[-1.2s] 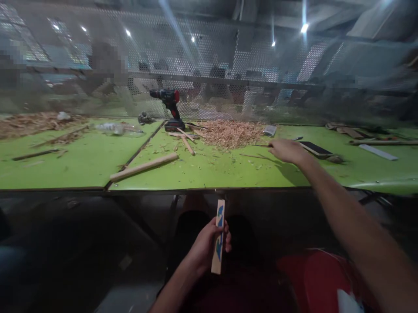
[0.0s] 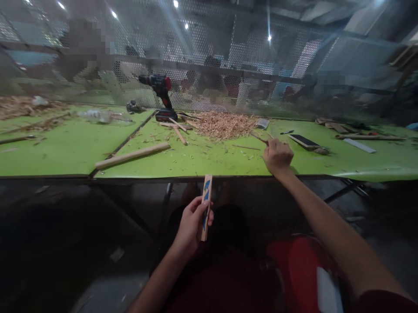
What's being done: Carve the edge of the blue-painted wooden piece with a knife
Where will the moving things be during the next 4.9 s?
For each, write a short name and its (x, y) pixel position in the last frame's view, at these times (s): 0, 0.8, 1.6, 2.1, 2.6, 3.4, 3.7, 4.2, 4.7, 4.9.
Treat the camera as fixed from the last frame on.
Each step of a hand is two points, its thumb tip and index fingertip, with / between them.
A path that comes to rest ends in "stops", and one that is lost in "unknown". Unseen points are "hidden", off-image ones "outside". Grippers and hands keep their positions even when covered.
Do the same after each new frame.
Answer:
blue-painted wooden piece: (205, 208) (209, 200) (214, 203) (212, 200) (218, 210) (214, 203) (216, 204) (217, 205) stops
yellow-handled carving knife: (263, 141) (229, 194) (233, 188) (228, 196) (244, 170) (227, 195) (229, 196) (231, 196) (233, 198) (235, 197)
left hand: (211, 198)/(211, 203) (208, 199)/(215, 200) (212, 210)/(215, 208) (211, 209)/(215, 208) (215, 217)/(216, 218) (213, 214)/(215, 213) (213, 214)/(214, 215) (214, 216)/(214, 218) (213, 223)/(214, 223) (213, 221)/(215, 222)
right hand: (270, 146)/(266, 140) (235, 198)/(229, 196) (238, 193)/(232, 185) (236, 199)/(230, 189) (248, 176)/(243, 171) (236, 198)/(231, 191) (237, 198)/(232, 192) (238, 196)/(234, 191) (241, 197)/(239, 190) (241, 197)/(239, 190)

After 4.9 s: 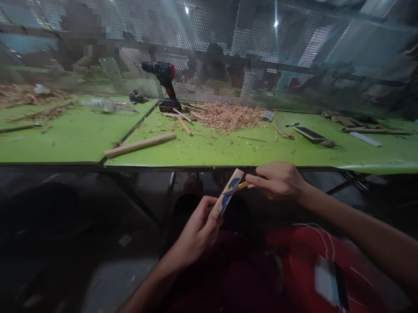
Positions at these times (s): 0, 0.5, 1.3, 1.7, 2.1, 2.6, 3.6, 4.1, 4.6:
blue-painted wooden piece: (225, 196) (219, 199) (220, 196) (223, 216) (222, 209) (220, 202) (221, 203) (223, 208) hidden
yellow-handled carving knife: (242, 185) (271, 157) (232, 189) (278, 153) (224, 197) (231, 197) (236, 194) (247, 188) (230, 199)
left hand: (221, 208)/(223, 209) (215, 216)/(216, 215) (218, 213)/(222, 200) (218, 230)/(221, 214) unknown
right hand: (248, 185)/(246, 179) (279, 161)/(270, 156) (240, 191)/(237, 186) (278, 159)/(270, 157) (230, 199)/(229, 192) (236, 200)/(236, 192) (240, 195)/(242, 186) (254, 193)/(251, 189) (235, 203)/(236, 196)

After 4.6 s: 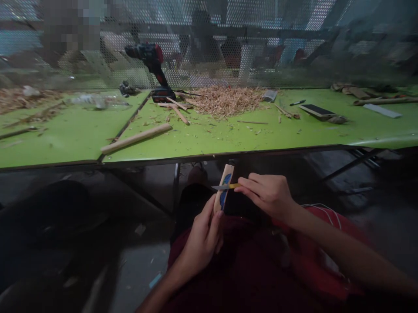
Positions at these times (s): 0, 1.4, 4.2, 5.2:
blue-painted wooden piece: hidden (227, 216) (236, 223) (200, 205)
yellow-handled carving knife: (233, 186) (293, 133) (264, 157) (238, 186)
right hand: (238, 189)/(238, 183) (286, 151)/(280, 148) (265, 162)/(264, 162) (230, 190)/(231, 198)

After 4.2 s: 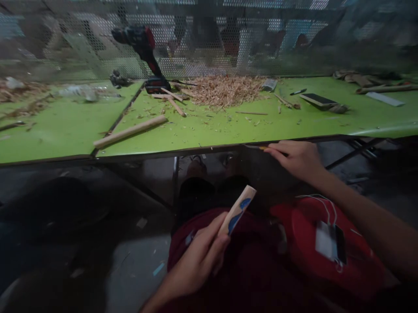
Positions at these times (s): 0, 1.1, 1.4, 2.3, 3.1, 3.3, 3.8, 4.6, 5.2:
blue-painted wooden piece: (235, 214) (199, 197) (221, 207) (206, 190) (207, 190) (225, 211) (209, 193) (212, 193) (214, 192)
yellow-handled carving knife: (264, 149) (237, 179) (232, 162) (218, 193) (222, 184) (259, 123) (225, 197) (223, 200) (225, 195)
left hand: (225, 229)/(227, 207) (209, 205)/(207, 190) (216, 212)/(220, 200) (221, 211)/(209, 213) (227, 217)/(213, 215) (231, 234)/(216, 229) (225, 219)/(212, 218) (227, 212)/(220, 210) (230, 209)/(219, 209)
right hand: (266, 154)/(264, 154) (229, 183)/(230, 190) (222, 168)/(228, 177) (225, 192)/(223, 184) (229, 178)/(229, 171) (261, 133)/(259, 131) (232, 197)/(228, 191) (227, 202)/(227, 194) (229, 195)/(231, 188)

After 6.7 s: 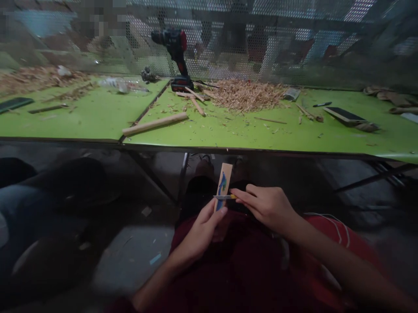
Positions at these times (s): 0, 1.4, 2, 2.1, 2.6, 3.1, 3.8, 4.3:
blue-painted wooden piece: (221, 192) (222, 187) (223, 183) (223, 184) (226, 197) (223, 188) (223, 189) (217, 195)
yellow-handled carving knife: (232, 197) (261, 162) (234, 184) (237, 183) (284, 145) (233, 189) (237, 186) (280, 151)
left hand: (229, 207)/(225, 212) (224, 204)/(218, 218) (226, 197)/(222, 206) (227, 197)/(222, 206) (229, 210)/(221, 222) (227, 202)/(225, 208) (227, 202)/(222, 212) (222, 212)/(216, 226)
right hand: (240, 199)/(232, 191) (273, 168)/(263, 160) (238, 187)/(237, 179) (239, 186)/(238, 177) (280, 151)/(275, 148) (237, 192)/(236, 184) (239, 188)/(240, 180) (279, 154)/(275, 149)

